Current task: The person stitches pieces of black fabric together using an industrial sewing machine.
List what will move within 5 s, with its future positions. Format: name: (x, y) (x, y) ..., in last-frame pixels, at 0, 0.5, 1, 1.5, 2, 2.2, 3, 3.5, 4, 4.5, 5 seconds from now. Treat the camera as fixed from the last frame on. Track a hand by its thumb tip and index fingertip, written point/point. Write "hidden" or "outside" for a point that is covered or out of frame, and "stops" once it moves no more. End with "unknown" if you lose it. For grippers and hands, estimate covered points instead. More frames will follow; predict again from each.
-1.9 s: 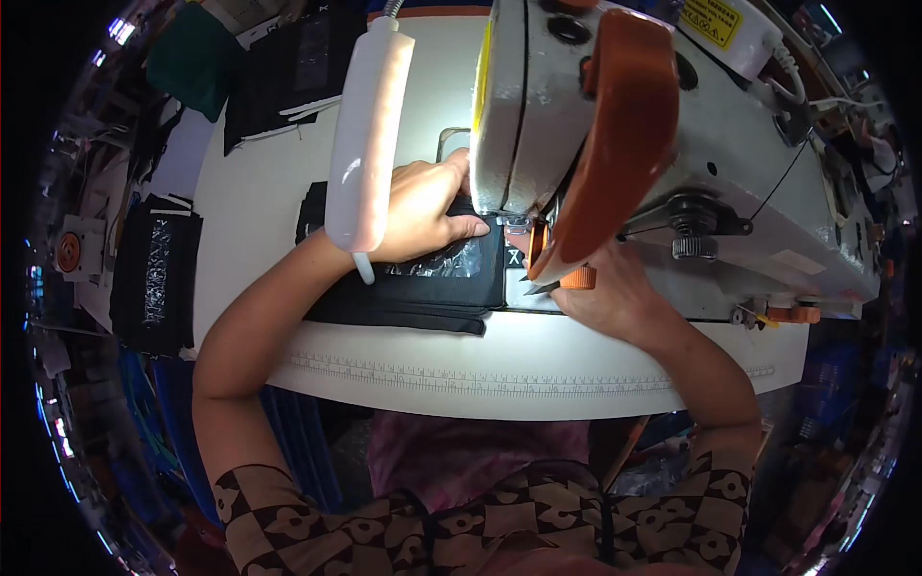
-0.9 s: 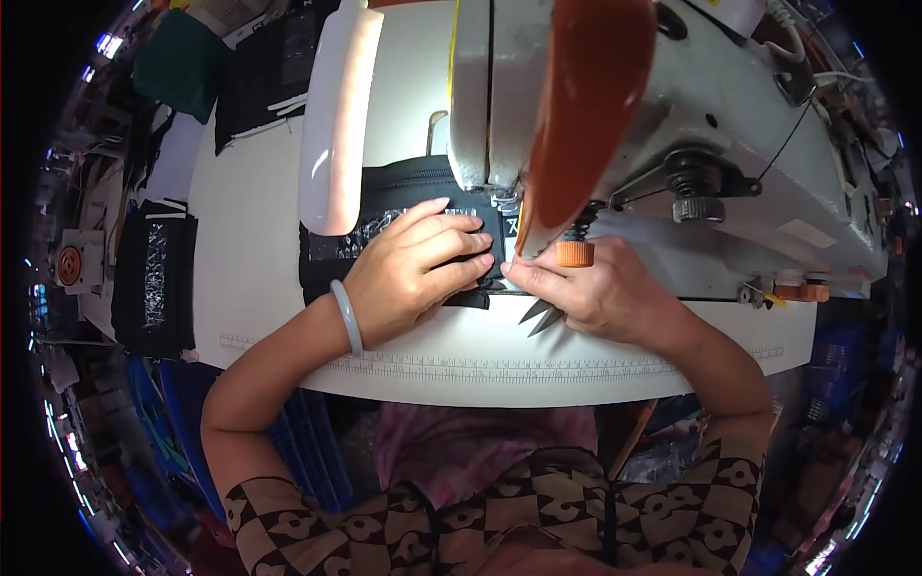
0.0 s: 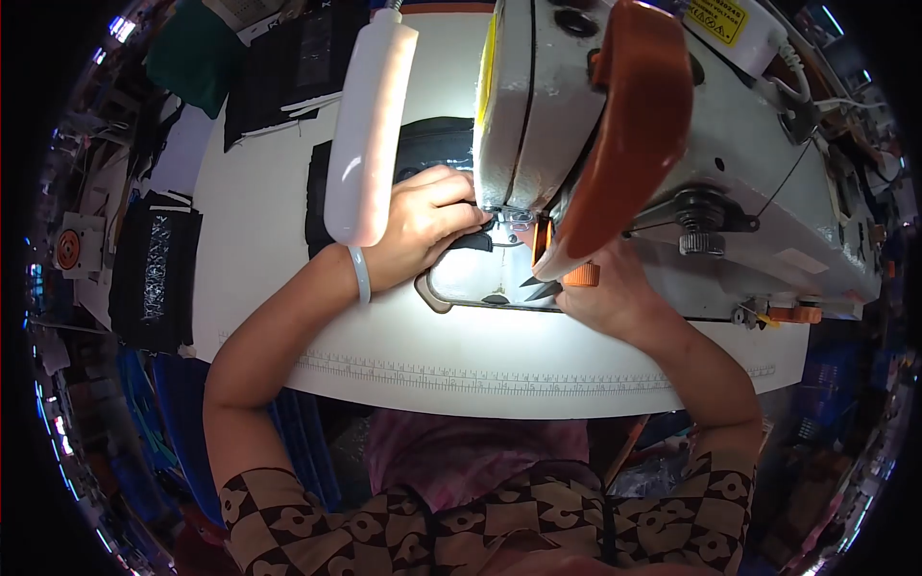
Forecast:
black fabric pouch with glossy print: (405, 187) (400, 186) (402, 245) (436, 303) (460, 307) (462, 298) (460, 301) (463, 230) (459, 146) (404, 250) (407, 268)
metal thread snips: (546, 288) (546, 284) (547, 284) (550, 286) (547, 304) (550, 301) (550, 342) (550, 368) (548, 297) (550, 291) (529, 319)
left hand: (472, 234)/(479, 223) (463, 233)/(478, 220) (465, 229)/(479, 213) (464, 262)/(477, 229) (482, 290)/(494, 251) (484, 282)/(494, 243) (483, 391)/(497, 334) (485, 324)/(488, 258) (475, 217)/(486, 165) (437, 239)/(442, 200) (474, 287)/(489, 248)
right hand: (561, 273)/(520, 235) (567, 278)/(524, 239) (564, 272)/(527, 236) (573, 274)/(523, 241) (548, 277)/(508, 263) (548, 279)/(514, 268) (545, 409)/(529, 401) (546, 339)/(531, 330) (562, 272)/(520, 241) (565, 274)/(523, 250) (526, 289)/(518, 277)

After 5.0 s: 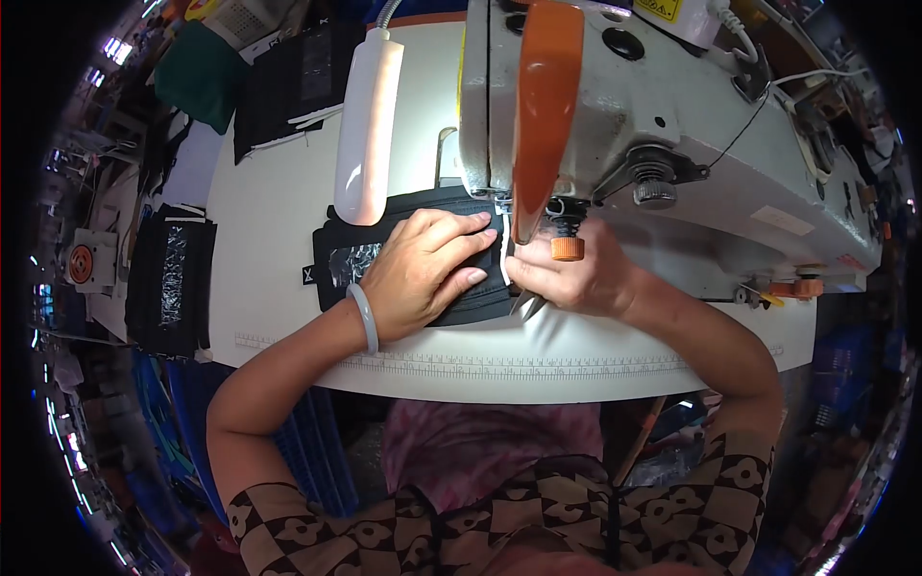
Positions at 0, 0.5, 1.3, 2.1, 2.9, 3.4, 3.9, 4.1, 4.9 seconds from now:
black fabric pouch with glossy print: (413, 261) (415, 230) (437, 150) (455, 114) stops
black fabric pouch with glossy print: (171, 282) (171, 282) (171, 282) (167, 287) (406, 374) (504, 436) (501, 433) (502, 433) (454, 344)
metal thread snips: (530, 304) (547, 278) hidden hidden (517, 346) (559, 456) (546, 454) (539, 465) (517, 339)
left hand: (477, 275)/(489, 237) (476, 244)/(480, 215) (472, 175)/(481, 123) (161, 240)/(147, 237) (321, 389)/(282, 349) (470, 442)/(479, 424) (473, 439)/(473, 431) (477, 443)/(474, 439) (440, 268)/(428, 256)
right hand: (526, 275)/(517, 264) (550, 265)/(528, 248) (891, 220)/(888, 210) (747, 317)/(740, 313) (452, 369)/(452, 323) (527, 447)/(534, 427) (527, 435)/(530, 432) (531, 437)/(533, 436) (498, 327)/(493, 298)

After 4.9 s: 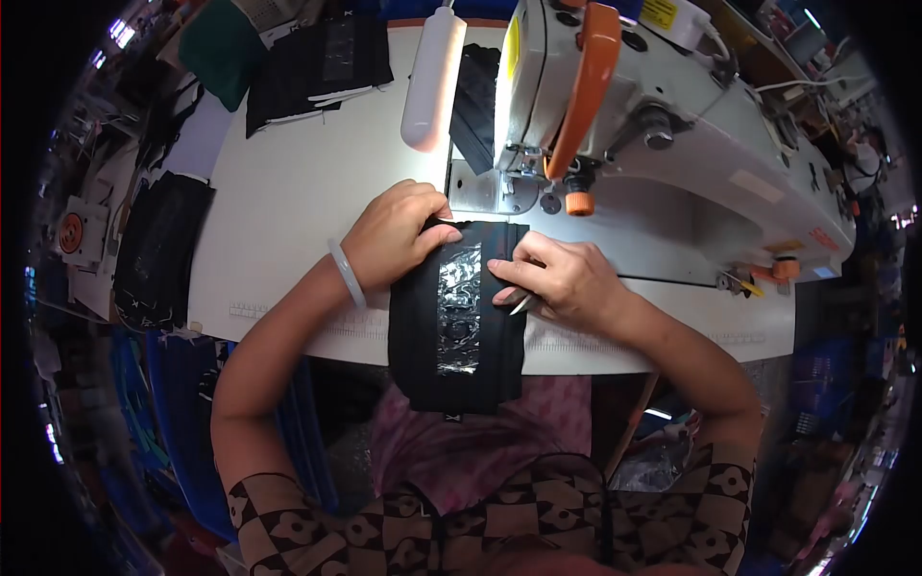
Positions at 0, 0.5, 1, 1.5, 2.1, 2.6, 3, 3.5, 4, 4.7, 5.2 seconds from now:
black fabric pouch with glossy print: (477, 104) (477, 104) (477, 104) (477, 104) (475, 74) (488, 64) (342, 69) (331, 59) stops
black fabric pouch with glossy print: (458, 314) (462, 303) (470, 277) (473, 257) (473, 234) (473, 234) (473, 234) (468, 237) (468, 224) (463, 138) (460, 134)
metal thread snips: (524, 302) (543, 277) (542, 252) (545, 246) hidden hidden hidden (553, 335) (547, 320) (538, 238) (538, 238)
left hand: (451, 237)/(440, 226) (483, 290)/(503, 249) (494, 254)/(504, 215) (495, 235)/(499, 203) (474, 102)/(441, 67) (468, 90)/(463, 67) (334, 80)/(333, 62) (482, 317)/(492, 297) (481, 313)/(502, 285) (473, 204)/(486, 194) (475, 196)/(487, 182)
right hand: (505, 292)/(503, 261) (532, 259)/(523, 239) (540, 234)/(538, 227) (538, 227)/(526, 206) (609, 212)/(609, 187) (608, 175)/(607, 163) (614, 212)/(610, 202) (550, 314)/(532, 300) (546, 297)/(534, 286) (532, 239)/(534, 208) (537, 244)/(541, 212)

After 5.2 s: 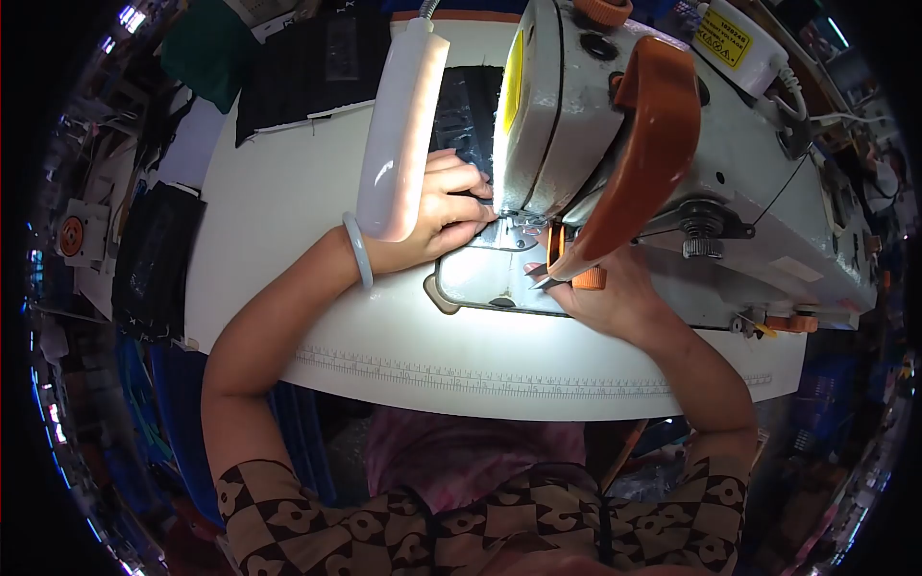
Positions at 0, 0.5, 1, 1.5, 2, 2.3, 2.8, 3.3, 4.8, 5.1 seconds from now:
black fabric pouch with glossy print: (461, 151) (410, 251) (417, 265) (415, 263) (416, 261) (416, 260) (417, 253) (417, 252) (407, 199) (402, 200)
metal thread snips: (543, 276) (567, 296) (583, 301) (600, 306) (617, 312) (551, 287) (554, 304) (538, 323) hidden hidden
left hand: (474, 231)/(488, 214) (470, 228)/(474, 178) (489, 278)/(503, 235) (485, 283)/(506, 240) (489, 283)/(508, 241) (486, 279)/(507, 236) (482, 286)/(496, 248) (470, 304)/(495, 280) (466, 242)/(488, 219) (467, 244)/(486, 219)
right hand: (541, 283)/(549, 247) (573, 280)/(570, 264) (883, 251)/(888, 257) (868, 339)/(860, 328) (604, 286)/(601, 272) (550, 268)/(533, 242) (542, 276)/(529, 255) (533, 302)/(522, 283) (561, 273)/(560, 245) (562, 266)/(565, 246)

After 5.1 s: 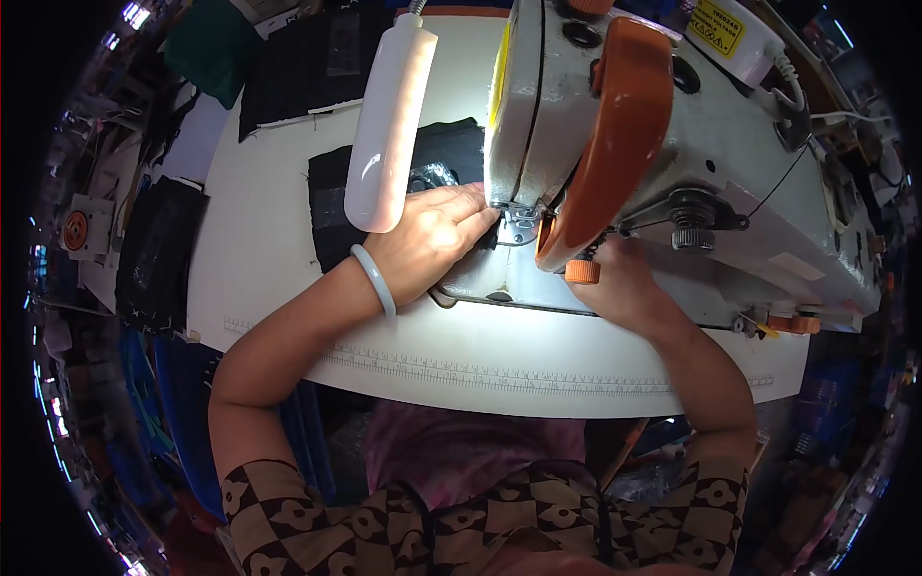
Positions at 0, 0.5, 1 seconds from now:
black fabric pouch with glossy print: (402, 194) (406, 231) (439, 298)
left hand: (465, 238)/(484, 214) (457, 239)/(476, 220) (467, 271)/(485, 233)
right hand: (561, 262)/(563, 241) (558, 270)/(553, 239) (572, 268)/(544, 238)

